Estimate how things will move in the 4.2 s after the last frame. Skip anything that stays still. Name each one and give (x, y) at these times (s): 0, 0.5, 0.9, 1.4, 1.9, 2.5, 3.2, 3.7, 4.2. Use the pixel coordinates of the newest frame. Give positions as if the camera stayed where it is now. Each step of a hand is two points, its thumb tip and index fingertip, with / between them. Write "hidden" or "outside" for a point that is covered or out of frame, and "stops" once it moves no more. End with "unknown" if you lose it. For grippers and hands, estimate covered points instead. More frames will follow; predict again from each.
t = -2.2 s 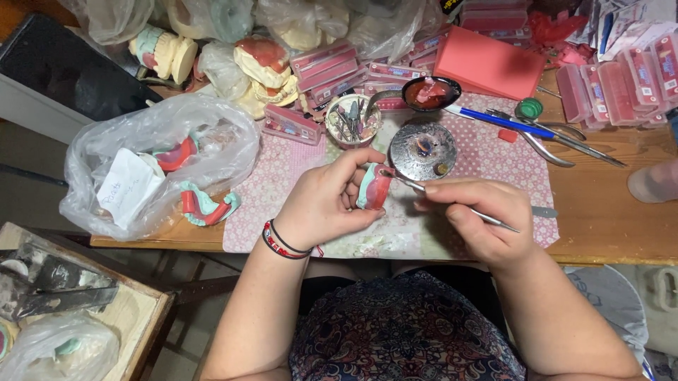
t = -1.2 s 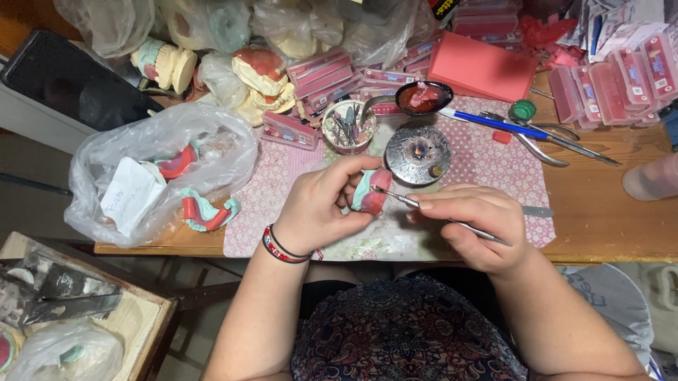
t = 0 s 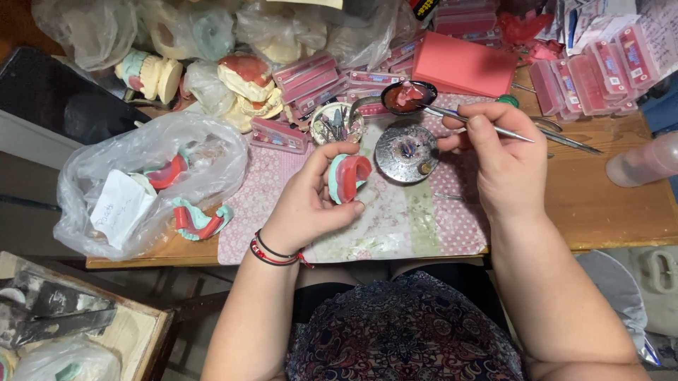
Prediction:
metal wax spatula: (475, 123) (477, 144) (430, 187) (429, 189) (472, 159) (480, 124) (441, 187) (434, 192) (433, 192)
left hand: (356, 207)/(349, 145) (363, 210)/(364, 153) (360, 214)/(361, 162) stops
right hand: (472, 115)/(463, 108) (479, 143)/(464, 133) (425, 196)/(415, 185) (425, 202)/(413, 189) (469, 147)/(459, 149) (483, 115)/(472, 114) (446, 191)/(433, 188) (440, 202)/(425, 193) (442, 202)/(426, 189)

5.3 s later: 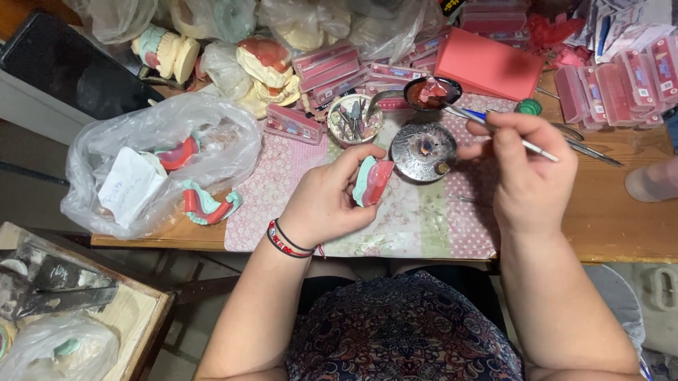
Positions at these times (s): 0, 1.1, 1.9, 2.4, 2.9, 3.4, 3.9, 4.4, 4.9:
metal wax spatula: (500, 132) (448, 191) (452, 188) (451, 190) (484, 167) (424, 180) (465, 155) (500, 127) (462, 184)
left hand: (367, 208)/(383, 157) (368, 209)/(382, 155) (368, 211)/(382, 155) (366, 210)/(382, 153) (370, 208)/(383, 149) (383, 209)/(388, 146) (380, 207)/(381, 150) (372, 204)/(381, 153) (372, 204)/(378, 156)
right hand: (500, 130)/(491, 118) (446, 205)/(434, 191) (459, 205)/(444, 190) (458, 209)/(445, 190) (488, 180)/(475, 158) (419, 227)/(417, 200) (451, 185)/(445, 166) (508, 125)/(500, 119) (465, 189)/(449, 177)

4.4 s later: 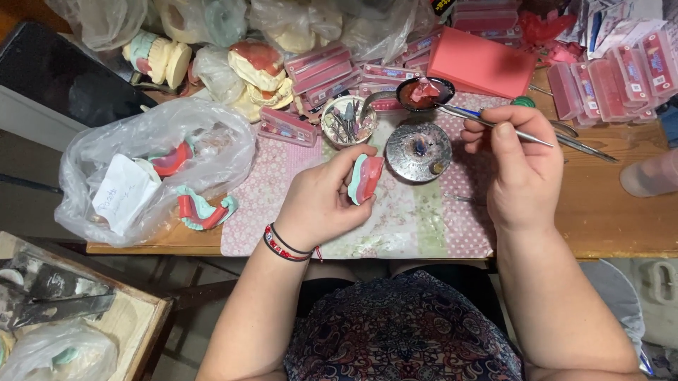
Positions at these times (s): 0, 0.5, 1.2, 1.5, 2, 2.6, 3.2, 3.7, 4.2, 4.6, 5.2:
metal wax spatula: (492, 125) (455, 183) (435, 198) (480, 161) (485, 159) (487, 160) (451, 190) (443, 197) (439, 199) stops
right hand: (499, 123)/(491, 117) (458, 188)/(442, 176) (442, 210)/(426, 198) (486, 155)/(475, 153) (484, 155)/(475, 151) (481, 155)/(473, 153) (450, 195)/(431, 185) (441, 205)/(423, 194) (439, 206)/(420, 195) (441, 208)/(424, 193) (437, 208)/(419, 191)

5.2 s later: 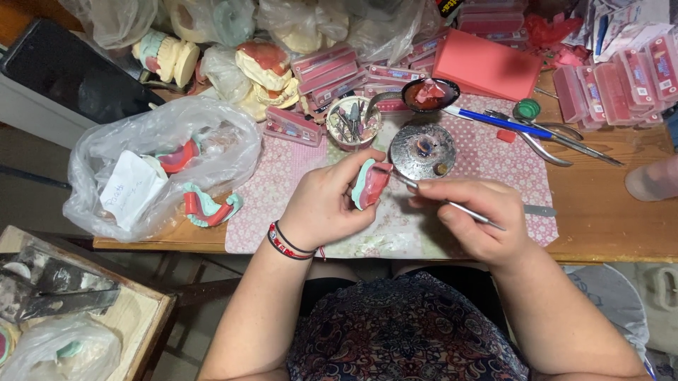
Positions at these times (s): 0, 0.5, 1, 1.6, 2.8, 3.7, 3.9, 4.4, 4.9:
metal wax spatula: (441, 199) (498, 127) (469, 169) (437, 207) (452, 183) (443, 196) (443, 196) (443, 193) (439, 201)
right hand: (442, 209)/(424, 192) (496, 123)/(489, 116) (478, 173)/(461, 161) (434, 216)/(420, 205) (458, 186)/(444, 173) (446, 210)/(430, 200) (449, 208)/(432, 199) (446, 210)/(428, 195) (447, 214)/(429, 201)

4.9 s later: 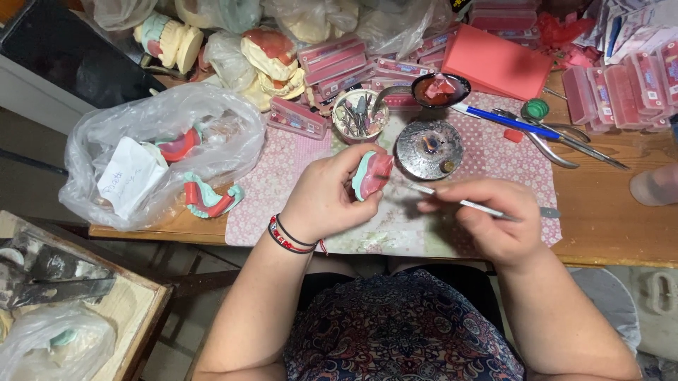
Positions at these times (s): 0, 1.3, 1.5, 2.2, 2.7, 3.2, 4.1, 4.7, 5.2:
metal wax spatula: (448, 198) (509, 145) (469, 188) (446, 200) (458, 187) (442, 206) (491, 165) (495, 165) (465, 194)
right hand: (456, 212)/(438, 197) (512, 141)/(496, 133) (475, 193)/(460, 186) (449, 212)/(435, 200) (463, 202)/(447, 185) (446, 222)/(430, 203) (490, 155)/(485, 156) (491, 154)/(486, 157) (462, 199)/(442, 187)

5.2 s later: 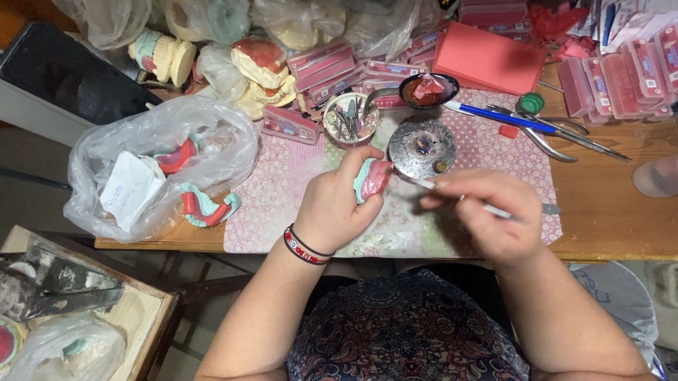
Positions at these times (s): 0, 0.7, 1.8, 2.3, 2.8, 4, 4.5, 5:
teal dental cast with pink wax rim: (373, 179) (372, 179) (369, 179) (370, 179) (371, 180) (323, 156) (309, 138) (344, 147)
metal wax spatula: (456, 195) (437, 218) (438, 211) (432, 218) (432, 218) (480, 154) stops
left hand: (376, 193)/(379, 152) (371, 195)/(379, 150) (372, 195)/(377, 153) (373, 196)/(377, 151) (374, 197)/(380, 150) (337, 155)/(321, 139) (320, 139)/(314, 134) (350, 143)/(346, 143)
right hand: (452, 199)/(433, 188) (429, 226)/(408, 213) (443, 223)/(418, 209) (430, 232)/(406, 214) (427, 230)/(404, 212) (512, 167)/(503, 159) (478, 198)/(469, 194) (406, 292)/(404, 236)

